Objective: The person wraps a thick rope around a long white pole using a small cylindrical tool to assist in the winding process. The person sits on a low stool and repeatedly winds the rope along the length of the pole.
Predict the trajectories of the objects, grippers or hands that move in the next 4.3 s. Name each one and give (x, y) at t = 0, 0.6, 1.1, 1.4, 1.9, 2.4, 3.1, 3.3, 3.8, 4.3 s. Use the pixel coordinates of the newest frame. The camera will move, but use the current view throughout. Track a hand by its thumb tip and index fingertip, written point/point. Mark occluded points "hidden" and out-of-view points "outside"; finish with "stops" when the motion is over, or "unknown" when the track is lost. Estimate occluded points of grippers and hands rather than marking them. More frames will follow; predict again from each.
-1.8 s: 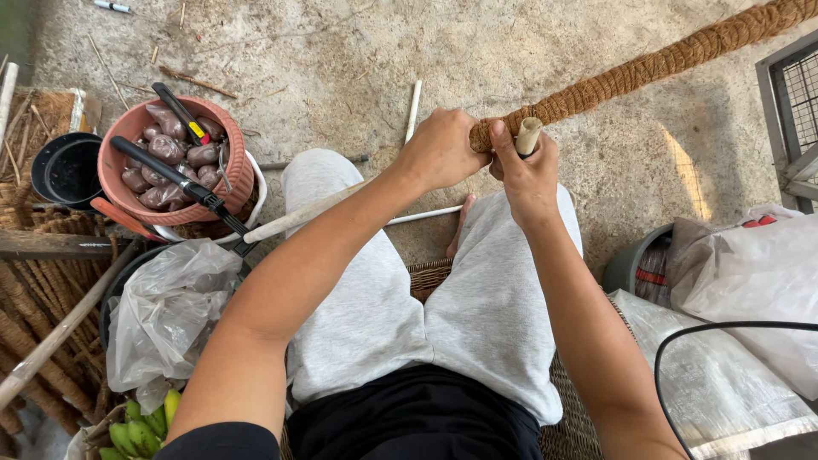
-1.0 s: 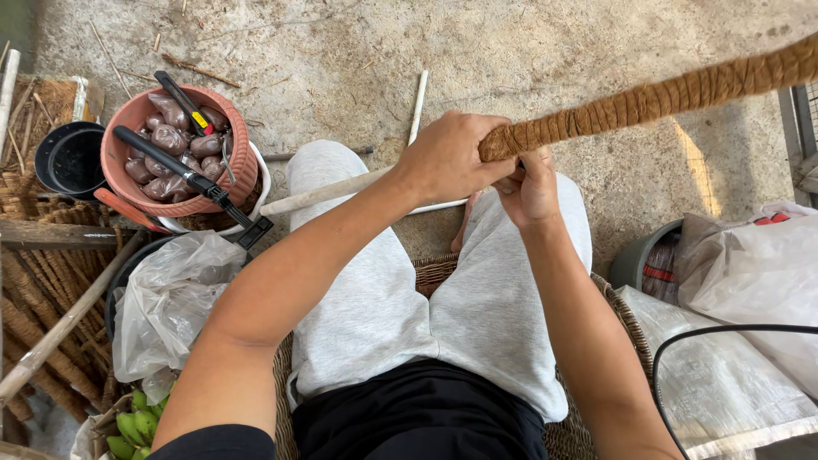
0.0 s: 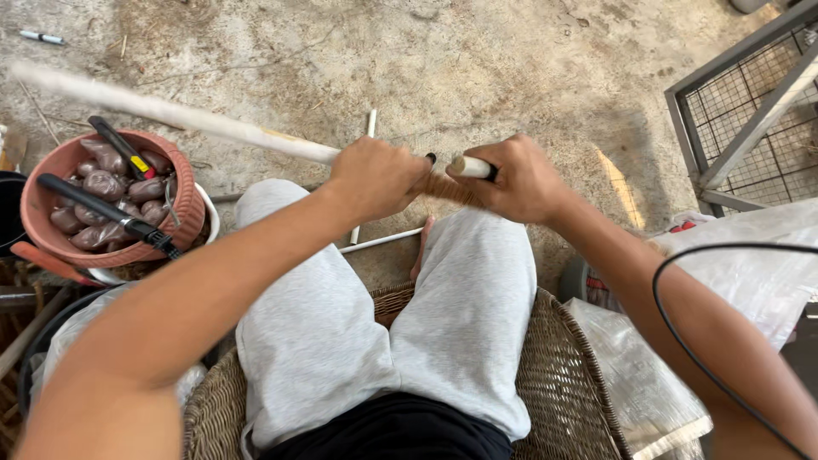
long white pole wrapped in brown coir: (435, 185) (331, 201) (358, 164) (385, 122) (430, 59) (442, 93) (439, 96) (442, 97) (435, 102) (441, 113)
small tube spool of black thread: (473, 167) (384, 197) (381, 138) (392, 102) (415, 119) (473, 103) (460, 112) (465, 113) (461, 117) (466, 124)
left hand: (417, 188)/(404, 181) (316, 203)/(344, 187) (334, 145)/(360, 121) (356, 124)/(368, 108) (399, 99)/(379, 123) (414, 111)/(418, 102) (413, 114)/(403, 121) (408, 107)/(403, 128) (411, 95)/(427, 150) (406, 122)/(426, 147)
right hand: (462, 177)/(455, 178) (360, 187)/(360, 214) (364, 115)/(350, 129) (374, 110)/(360, 109) (390, 100)/(397, 124) (448, 99)/(457, 119) (432, 107)/(439, 127) (438, 110)/(446, 129) (436, 121)/(440, 130) (441, 128)/(449, 136)

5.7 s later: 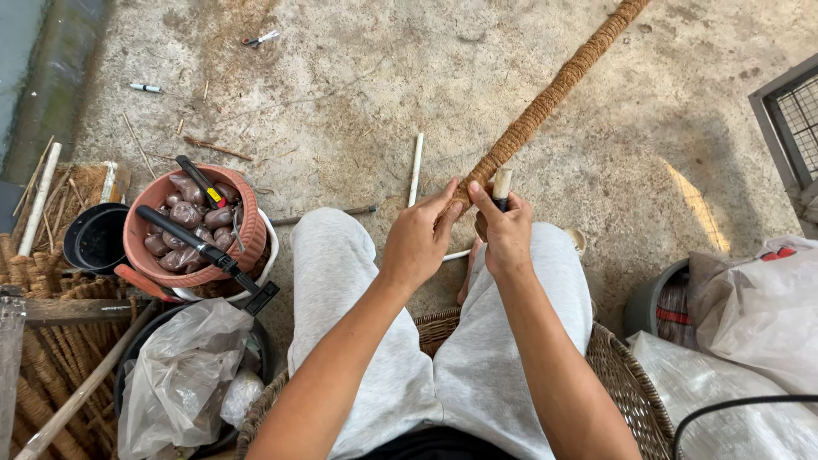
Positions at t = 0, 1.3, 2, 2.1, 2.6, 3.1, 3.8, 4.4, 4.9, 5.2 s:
long white pole wrapped in brown coir: (498, 153) (499, 170) (528, 177) (528, 176) (523, 176) (522, 181) (517, 185) (519, 181) stops
small tube spool of black thread: (501, 189) (503, 193) (521, 208) (528, 202) (527, 206) (530, 206) (533, 204) (526, 205) stops
left hand: (464, 202)/(458, 175) (473, 216)/(453, 187) (474, 210)/(473, 193) (481, 201)/(479, 182) (477, 199)/(476, 197) (477, 196)/(482, 207) (461, 218)/(471, 206) (476, 219)/(481, 190) (481, 213)/(475, 190) (484, 215)/(479, 191)
right hand: (474, 187)/(481, 200) (474, 188)/(481, 201) (492, 201)/(499, 212) (497, 195)/(509, 211) (492, 205)/(515, 217) (498, 210)/(505, 204) (503, 210)/(509, 203) (494, 205)/(510, 211) (489, 197)/(500, 211) (496, 201)/(504, 216)

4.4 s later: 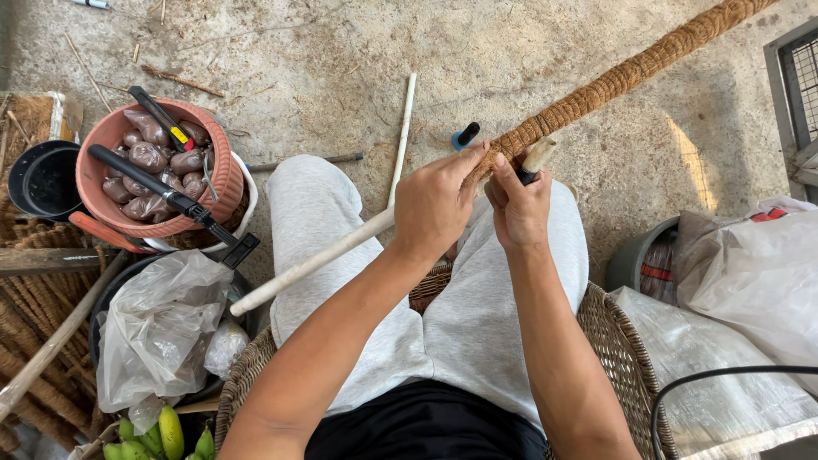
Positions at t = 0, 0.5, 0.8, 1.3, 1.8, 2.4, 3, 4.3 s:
long white pole wrapped in brown coir: (530, 132) (537, 129) (536, 130) (534, 131) (532, 138) (531, 138) (542, 134) (554, 137)
small tube spool of black thread: (534, 160) (529, 163) (531, 162) (533, 162) (535, 168) (530, 168) (525, 178) (548, 171)
left hand: (478, 175)/(487, 141) (485, 168)/(479, 141) (488, 170)/(484, 142) (458, 128)/(459, 106) (493, 198)/(479, 147) (483, 178)/(481, 144) (492, 206)/(488, 178) (494, 168)/(484, 160)
right hand: (499, 159)/(515, 166) (494, 149)/(504, 166) (502, 154)/(509, 171) (496, 158)/(515, 170) (498, 164)/(510, 163) (493, 164)/(504, 174) (484, 183)/(489, 173) (510, 170)/(506, 163)

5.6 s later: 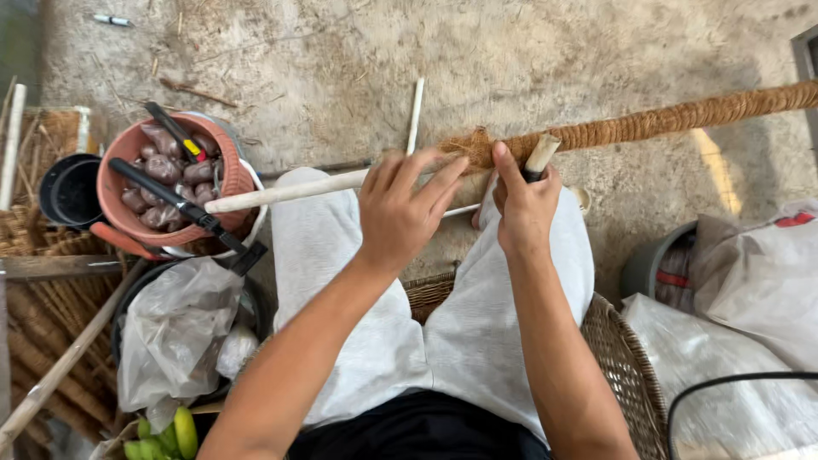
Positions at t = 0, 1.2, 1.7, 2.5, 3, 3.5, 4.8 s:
long white pole wrapped in brown coir: (537, 142) (540, 161) (544, 159) (542, 158) (549, 161) (544, 143) (599, 198)
small tube spool of black thread: (539, 157) (544, 182) (547, 179) (555, 177) (584, 177) (579, 154) (616, 207)
short white plastic pipe: hidden hidden (489, 200) (489, 200) (489, 200) (489, 200) (438, 268)
left hand: (455, 194)/(457, 177) (498, 177)/(503, 150) (487, 181)/(496, 142) (507, 180)/(504, 138) (536, 211)/(529, 183) (523, 154)/(518, 145) (423, 270)/(421, 269)
right hand: (503, 157)/(514, 176) (510, 179)/(514, 187) (515, 171)/(516, 179) (520, 170)/(523, 170) (541, 174)/(557, 155) (543, 145)/(546, 160) (587, 195)/(596, 213)

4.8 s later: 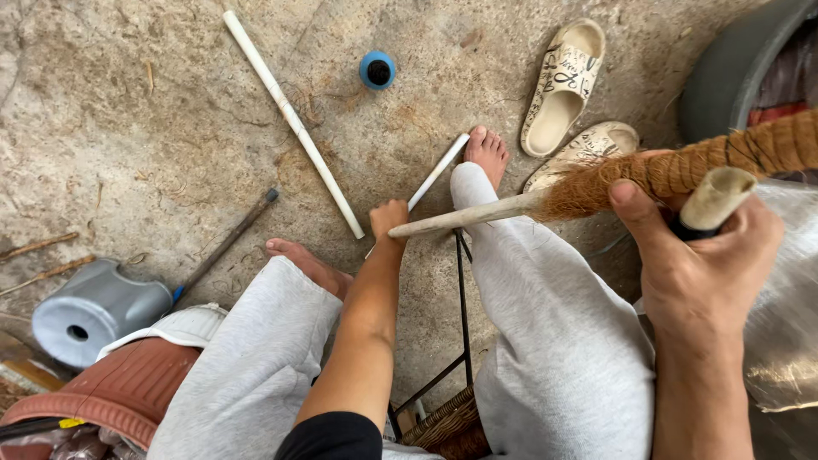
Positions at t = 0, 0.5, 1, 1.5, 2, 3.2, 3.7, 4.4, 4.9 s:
long white pole wrapped in brown coir: (652, 174) (736, 188) (699, 203) (687, 187) (686, 201) outside outside outside outside
small tube spool of black thread: (709, 204) hidden hidden hidden hidden (725, 346) outside outside outside
short white plastic pipe: (419, 194) (372, 110) (347, 109) stops
loose tuft of brown coir fibre: hidden hidden hidden (403, 195) hidden (245, 273) outside outside outside
left hand: (402, 214)/(400, 212) (362, 146)/(350, 124) (411, 207)/(441, 179) (395, 183)/(395, 174) (389, 193)/(373, 154) (249, 300)/(241, 217) outside outside outside
right hand: (617, 185)/(652, 216) (660, 148)/(670, 157) (561, 110)/(567, 120) (551, 111)/(555, 123) (551, 106)/(553, 121) (574, 328)/(651, 310) outside outside outside

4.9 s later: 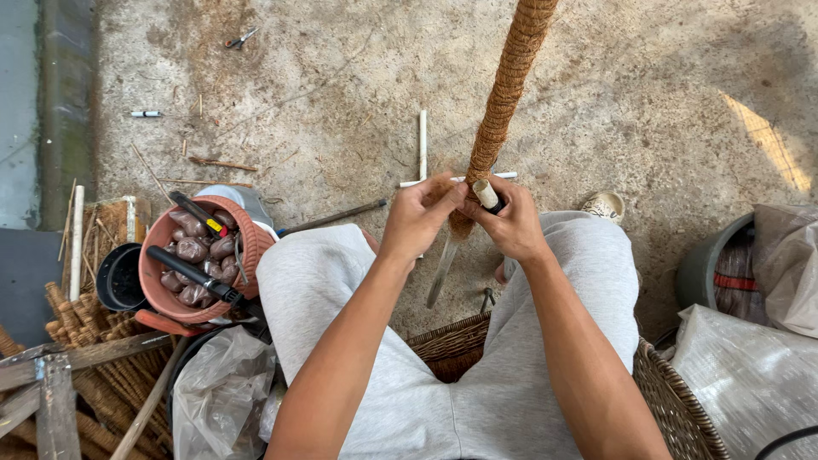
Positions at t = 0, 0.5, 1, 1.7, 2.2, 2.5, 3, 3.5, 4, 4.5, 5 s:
long white pole wrapped in brown coir: (488, 141) (515, 138) (525, 137) (560, 181) (565, 192) (571, 185) (576, 186) (582, 177) (575, 177) (564, 174) (529, 202)
small tube spool of black thread: (487, 195) (508, 193) (520, 186) (557, 210) (566, 218) (564, 214) (576, 211) (570, 211) (559, 214) (576, 201) (594, 186)
loose tuft of brown coir fibre: (450, 192) (416, 170) (419, 185) (468, 216) hidden hidden hidden hidden hidden hidden hidden
left hand: (463, 187)/(458, 175) (429, 168)/(439, 163) (408, 162)/(437, 170) (472, 201)/(470, 181) (506, 228)/(497, 193) (502, 221)/(503, 200) (508, 224)/(511, 207) (516, 203)/(519, 174) (511, 222)/(510, 188) (527, 216)/(506, 194) (547, 250)/(516, 254)
right hand: (459, 202)/(463, 190) (476, 198)/(484, 192) (487, 192)/(491, 180) (517, 224)/(512, 199) (520, 236)/(518, 204) (518, 232)/(518, 199) (532, 229)/(528, 194) (526, 225)/(523, 187) (510, 226)/(507, 191) (532, 200)/(521, 179) (562, 195)/(586, 219)

